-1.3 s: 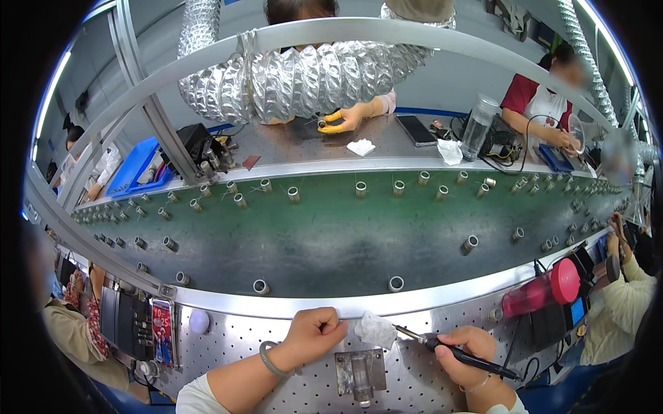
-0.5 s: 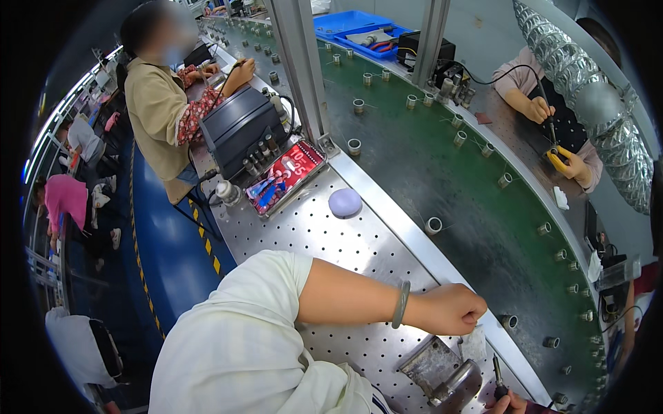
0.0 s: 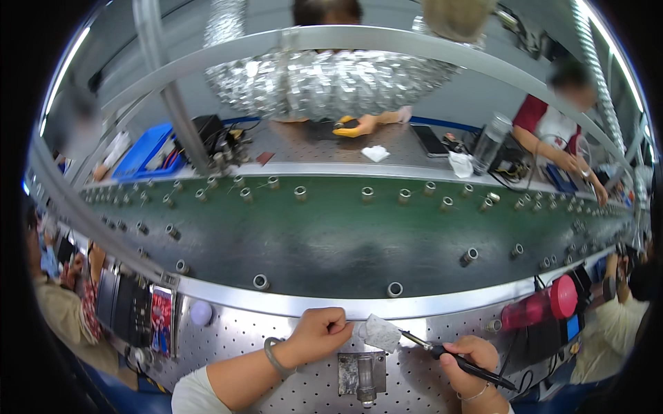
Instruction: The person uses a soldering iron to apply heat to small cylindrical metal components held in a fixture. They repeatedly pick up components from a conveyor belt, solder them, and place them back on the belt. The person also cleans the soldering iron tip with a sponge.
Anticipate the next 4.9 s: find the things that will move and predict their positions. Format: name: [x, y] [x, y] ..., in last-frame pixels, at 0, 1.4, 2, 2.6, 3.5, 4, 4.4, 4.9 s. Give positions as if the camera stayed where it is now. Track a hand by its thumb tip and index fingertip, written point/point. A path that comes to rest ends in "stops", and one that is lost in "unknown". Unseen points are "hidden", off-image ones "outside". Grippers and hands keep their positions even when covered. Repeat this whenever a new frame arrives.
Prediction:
right hand: [439, 358]/[450, 348] [436, 358]/[444, 349] [436, 356]/[445, 349] [435, 353]/[443, 345] [440, 354]/[448, 346] [440, 355]/[449, 347] [438, 348]/[445, 342] [439, 343]/[447, 339]

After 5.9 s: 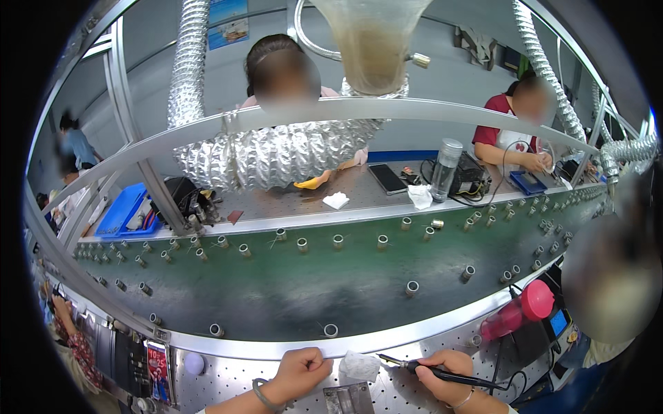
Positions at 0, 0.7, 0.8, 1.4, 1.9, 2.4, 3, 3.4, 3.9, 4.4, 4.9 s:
left hand: [330, 362]/[307, 371] [328, 363]/[306, 371] [333, 362]/[310, 370] [333, 364]/[311, 371] [333, 361]/[310, 367] [323, 362]/[302, 371] [321, 359]/[302, 366] [319, 359]/[302, 365] [301, 343]/[278, 314] [318, 353]/[291, 315] [307, 350]/[301, 351]
right hand: [416, 371]/[421, 364] [412, 374]/[419, 366] [416, 374]/[425, 367] [416, 376]/[421, 368] [416, 373]/[421, 366] [407, 366]/[413, 361] [406, 363]/[414, 361] [406, 363]/[414, 360] [423, 354]/[431, 349] [425, 354]/[435, 350] [419, 365]/[426, 358]

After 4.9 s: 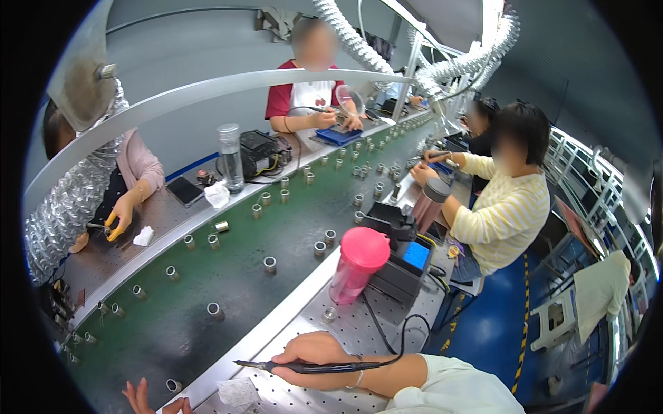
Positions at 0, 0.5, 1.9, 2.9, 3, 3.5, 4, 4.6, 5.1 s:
black soldering iron: [298, 367] [306, 358] [320, 323] [316, 334] stops
left hand: [182, 401]/[177, 404] [188, 401]/outside [190, 408]/[122, 374] [164, 395]/[120, 368] [164, 396]/[120, 369] [167, 395]/[122, 369] [167, 393]/[124, 367] [167, 394]/[141, 381] [168, 395]/[167, 410]
right hand: [277, 370]/[278, 361] [287, 362]/[288, 352] [295, 320]/[301, 314] [295, 335]/[299, 329] stops

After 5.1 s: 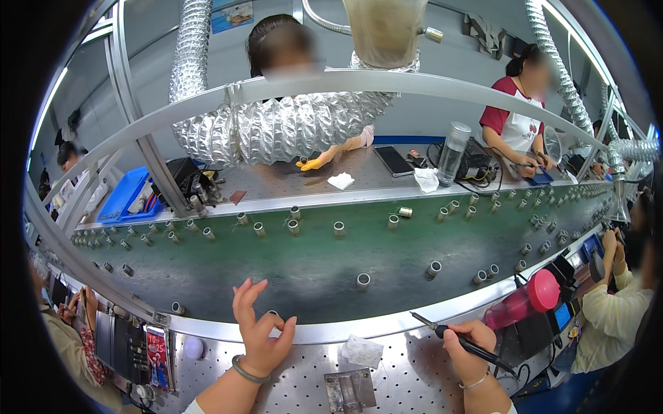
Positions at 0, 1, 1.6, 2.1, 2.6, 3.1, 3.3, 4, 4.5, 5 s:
black soldering iron: [460, 341] [457, 341] [459, 338] [466, 338] [466, 335] [475, 331] [470, 335] [473, 333] [468, 334] [458, 338]
left hand: [293, 320]/[281, 331] [299, 326]/[277, 288] [304, 324]/[294, 301] [304, 324]/[295, 323] [307, 329]/[280, 289] [302, 325]/[300, 317] [304, 328]/[296, 332] [307, 330]/[302, 328] [302, 334]/[304, 313] [194, 258]/[199, 255]
right hand: [446, 334]/[451, 331] [447, 337]/[453, 334] [451, 331]/[456, 330] [455, 330]/[460, 328] [455, 326]/[460, 324] [465, 322]/[469, 321] [459, 326]/[464, 325] [464, 321]/[468, 324] [450, 320]/[453, 321] [439, 322]/[442, 324]

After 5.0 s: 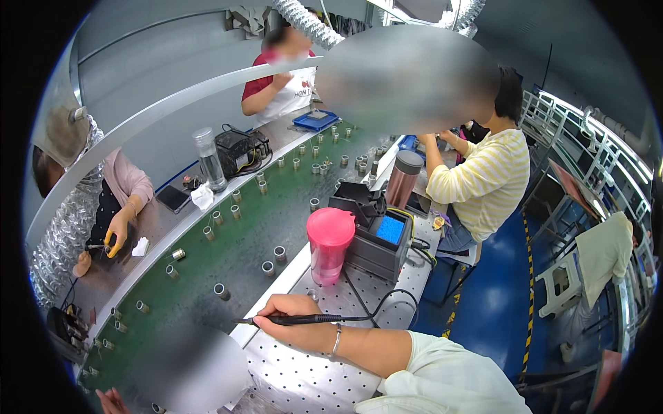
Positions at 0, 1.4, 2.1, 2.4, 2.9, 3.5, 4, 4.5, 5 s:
black soldering iron: [290, 320] [286, 316] [295, 302] [300, 309] [292, 349] [293, 329] [288, 312] [284, 321] [289, 330]
small metal cylinder: [169, 339] [169, 339] [169, 339] [169, 339] [175, 362] [159, 398] stops
left hand: [98, 391]/[100, 386] [102, 369]/[106, 375] [210, 401]/[207, 412] [191, 388]/[171, 375] [198, 356]/[185, 346] [199, 381]/[168, 358] [175, 408]/[156, 399] [198, 388]/[162, 372] [181, 373]/[147, 354]
right hand: [258, 320]/[266, 319] [256, 316]/[264, 316] [275, 297]/[281, 294] [287, 304]/[289, 301] [270, 356]/[271, 347] [270, 330]/[274, 328] [270, 310]/[278, 313] [267, 320]/[274, 321] [269, 333]/[270, 328]

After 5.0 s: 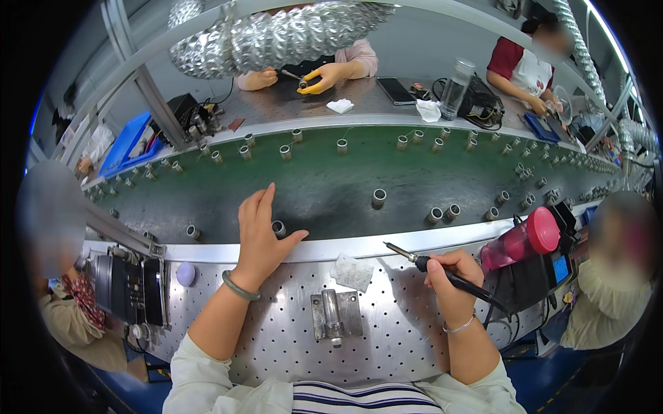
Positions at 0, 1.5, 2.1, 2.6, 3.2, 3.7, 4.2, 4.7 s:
black soldering iron: [445, 274] [445, 269] [416, 317] [413, 320] stops
small metal cylinder: [378, 197] [339, 315] stops
left hand: [298, 226]/[284, 187] [328, 319]/[344, 301] [327, 314]/[338, 295] [331, 323]/[335, 307] [327, 326]/[328, 313] [328, 326]/[328, 313] [329, 326]/[329, 313] [330, 314]/[354, 278]
right hand: [428, 262]/[432, 259] [436, 255]/[436, 259] [416, 321]/[420, 306] [410, 329]/[415, 308] stops

